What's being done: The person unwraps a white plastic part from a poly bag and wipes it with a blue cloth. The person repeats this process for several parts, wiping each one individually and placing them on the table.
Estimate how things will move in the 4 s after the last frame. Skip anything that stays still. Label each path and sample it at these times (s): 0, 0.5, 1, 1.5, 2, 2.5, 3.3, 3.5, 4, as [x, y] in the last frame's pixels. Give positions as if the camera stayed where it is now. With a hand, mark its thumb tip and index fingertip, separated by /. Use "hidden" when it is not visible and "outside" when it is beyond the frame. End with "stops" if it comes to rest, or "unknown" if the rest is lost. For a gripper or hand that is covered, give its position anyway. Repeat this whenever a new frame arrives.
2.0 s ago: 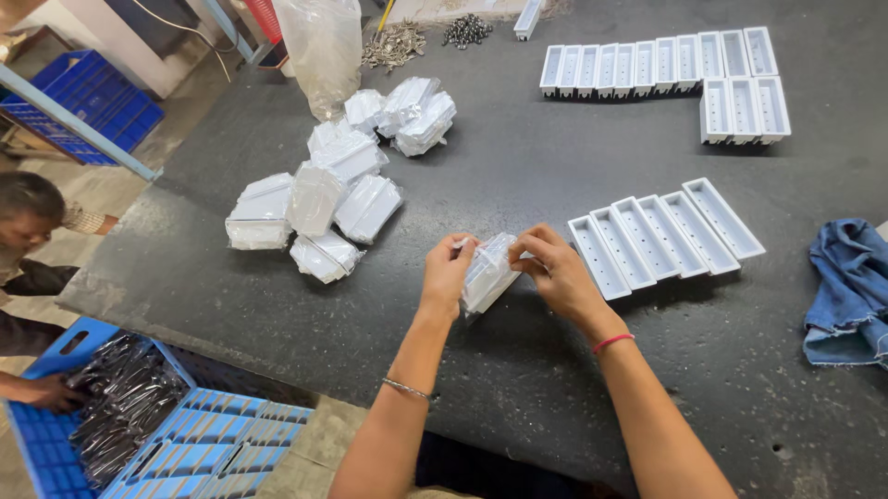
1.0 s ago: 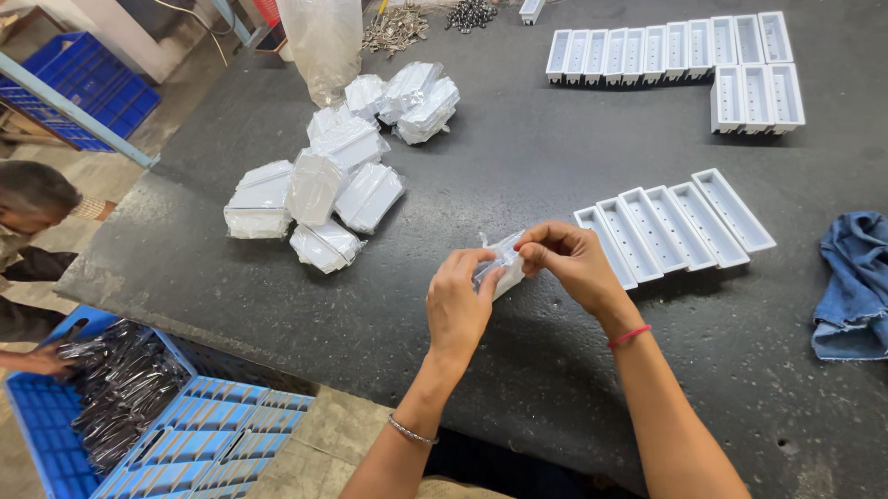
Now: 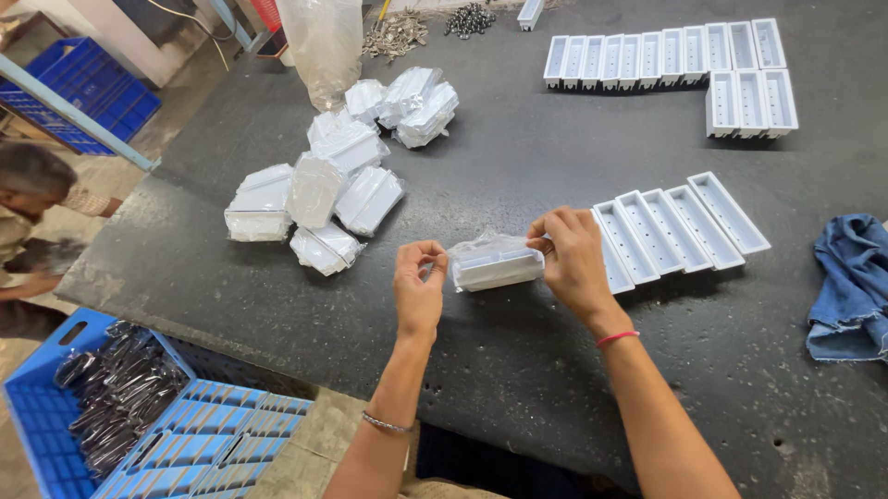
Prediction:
clear poly bag: [495, 261] [499, 259] [499, 268] [502, 248] [512, 234] [475, 218] [501, 254] [524, 269] [491, 253]
white rectangular plastic housing: [498, 274] [499, 274] [498, 282] [498, 261] [495, 246] [462, 229] [507, 259] [516, 272] [528, 269]
white rectangular plastic housing: [495, 259] [499, 259] [502, 264] [519, 252] [526, 248] [559, 248] [558, 258] stops
left hand: [447, 256]/[444, 254] [472, 256]/[466, 252] [485, 248]/[481, 244] [470, 235]/[487, 227] [479, 205]/[492, 209] [427, 187]/[444, 190] [473, 206]/[480, 210] [488, 215]/[492, 222] [454, 207]/[466, 216]
right hand: [535, 239]/[535, 236] [530, 237]/[521, 230] [507, 292]/[491, 232] [514, 258]/[534, 188] [533, 231]/[540, 212] [537, 236]/[568, 197] [520, 252]/[524, 235] [489, 265]/[516, 237] [484, 266]/[511, 241]

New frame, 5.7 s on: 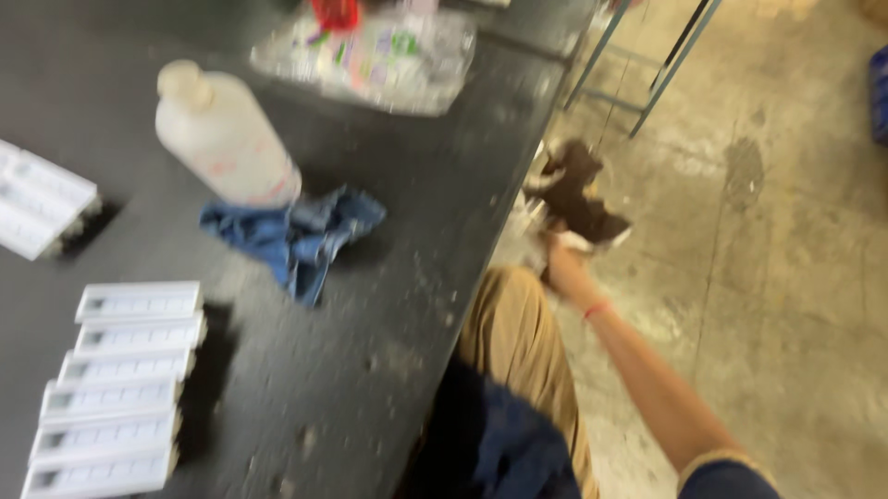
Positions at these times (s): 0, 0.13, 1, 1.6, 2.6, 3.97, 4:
blue denim cloth: [296, 236] [296, 236] [296, 236] [296, 236] [295, 243] [278, 426] [279, 428]
right hand: [531, 261]/[531, 225] [503, 286]/[497, 257] [481, 292]/[479, 278] [512, 276]/[515, 273] [203, 265]/[199, 245] [123, 489]/[99, 485] [121, 494]/[94, 490]

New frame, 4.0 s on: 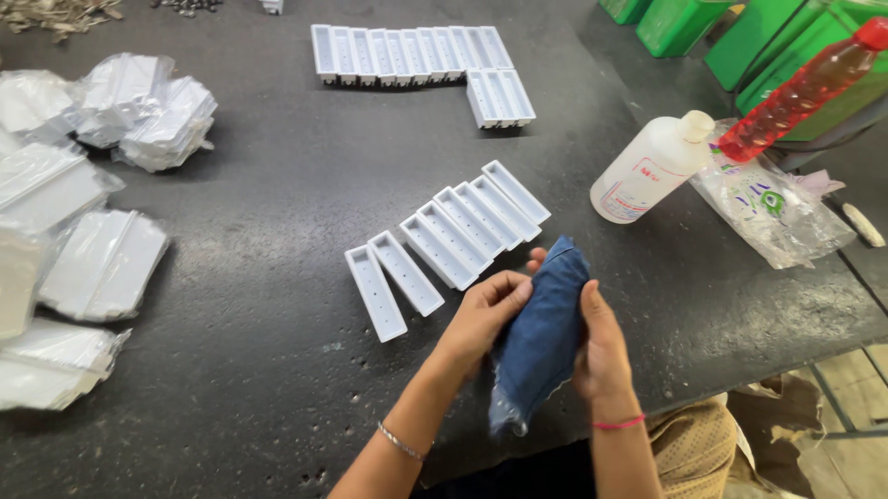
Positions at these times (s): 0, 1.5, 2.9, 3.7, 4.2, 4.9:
white rectangular plastic housing: [376, 292] [376, 292] [371, 293] [337, 258] [348, 255] [302, 260]
blue denim cloth: [540, 333] [739, 182] hidden [408, 265] [336, 297] [323, 311]
white plastic bottle with red writing: [651, 169] [696, 105] hidden [607, 199] stops
left hand: [527, 288]/[536, 294] [293, 241]/[292, 237] [351, 283]/[341, 295] [302, 229]/[323, 214] [322, 237]/[337, 225] [265, 234]/[284, 221]
right hand: [593, 286]/[550, 268] [805, 67]/[783, 69] unknown

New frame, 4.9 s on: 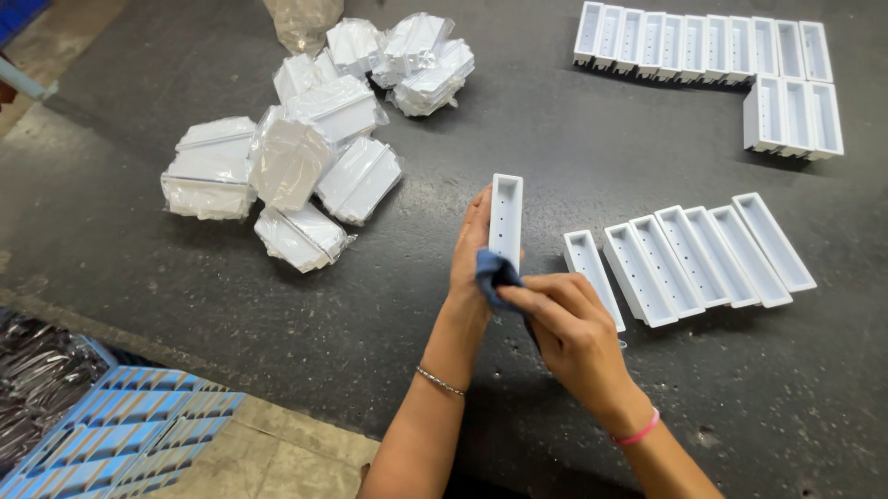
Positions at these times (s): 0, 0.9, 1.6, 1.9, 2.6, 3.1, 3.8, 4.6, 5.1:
white rectangular plastic housing: [505, 230] [491, 226] [576, 269] [621, 290] [598, 274] [599, 287] [468, 233] [487, 232] [521, 237]
blue denim cloth: [502, 284] [513, 285] [593, 251] [668, 271] [691, 270] [638, 271] [570, 307] [601, 289] [607, 283]
left hand: [488, 195]/[507, 188] [466, 196]/[481, 190] [558, 218]/[571, 209] [613, 247]/[623, 233] [574, 223]/[602, 223] [577, 222]/[612, 205] [426, 196]/[446, 166] [444, 200]/[480, 181] [493, 208]/[518, 211]
right hand: [527, 309]/[506, 286] [523, 316]/[510, 290] [589, 276]/[593, 247] [670, 243]/[685, 219] [699, 230]/[709, 211] [635, 247]/[642, 213] [569, 305]/[541, 279] [604, 254]/[596, 232] [614, 245]/[608, 223]

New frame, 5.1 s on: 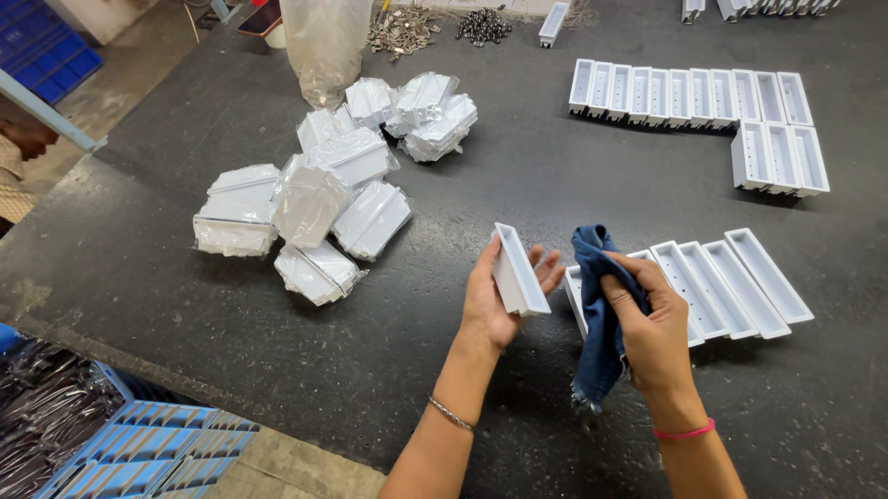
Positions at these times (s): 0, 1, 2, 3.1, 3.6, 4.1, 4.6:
white rectangular plastic housing: [520, 270] [454, 249] [499, 241] [718, 156] [726, 152] stops
white rectangular plastic housing: [576, 294] [576, 294] [576, 294] [576, 294] [576, 294] [610, 317] [558, 272]
blue denim cloth: [599, 312] [537, 360] [863, 325] [877, 320] [868, 320] [840, 321] [733, 302]
left hand: [494, 243]/[518, 246] [423, 233]/[443, 214] [497, 244]/[479, 222] [780, 189]/[780, 167] [729, 194]/[749, 142] [641, 339]/[581, 263] [548, 280]/[534, 262]
right hand: [604, 276]/[598, 256] [532, 337]/[521, 304] outside outside outside outside [774, 256]/[766, 240]

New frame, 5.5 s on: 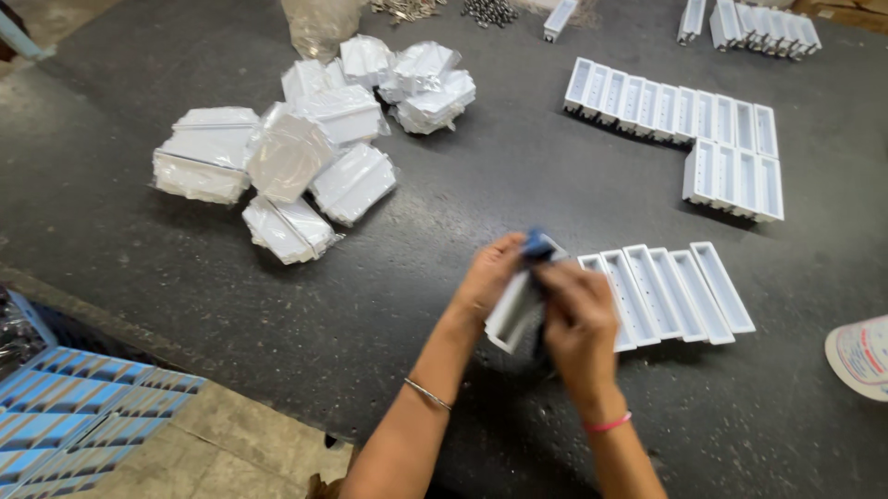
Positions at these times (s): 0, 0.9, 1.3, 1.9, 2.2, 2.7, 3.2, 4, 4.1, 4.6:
white rectangular plastic housing: [519, 299] [544, 311] [477, 252] [501, 261] [484, 252] [531, 287] [473, 256] [501, 257] [502, 256] [546, 287]
blue denim cloth: [538, 270] [585, 273] [496, 336] [495, 312] [568, 313] [592, 298] [495, 316] [593, 301] [592, 301] [579, 267]
left hand: [527, 238]/[539, 242] [545, 243]/[562, 248] [462, 208]/[478, 209] [498, 222]/[509, 228] [472, 207]/[506, 215] [547, 231]/[582, 227] [466, 209]/[493, 188] [487, 224]/[507, 230] [493, 222]/[509, 220] [543, 242]/[574, 245]
right hand: [546, 294]/[536, 270] [593, 287]/[583, 259] [518, 332]/[495, 320] [524, 329]/[502, 316] [572, 310]/[554, 294] [603, 273]/[607, 245] [524, 337]/[494, 317] [600, 272]/[599, 249] [600, 271]/[599, 247] [579, 281]/[586, 242]

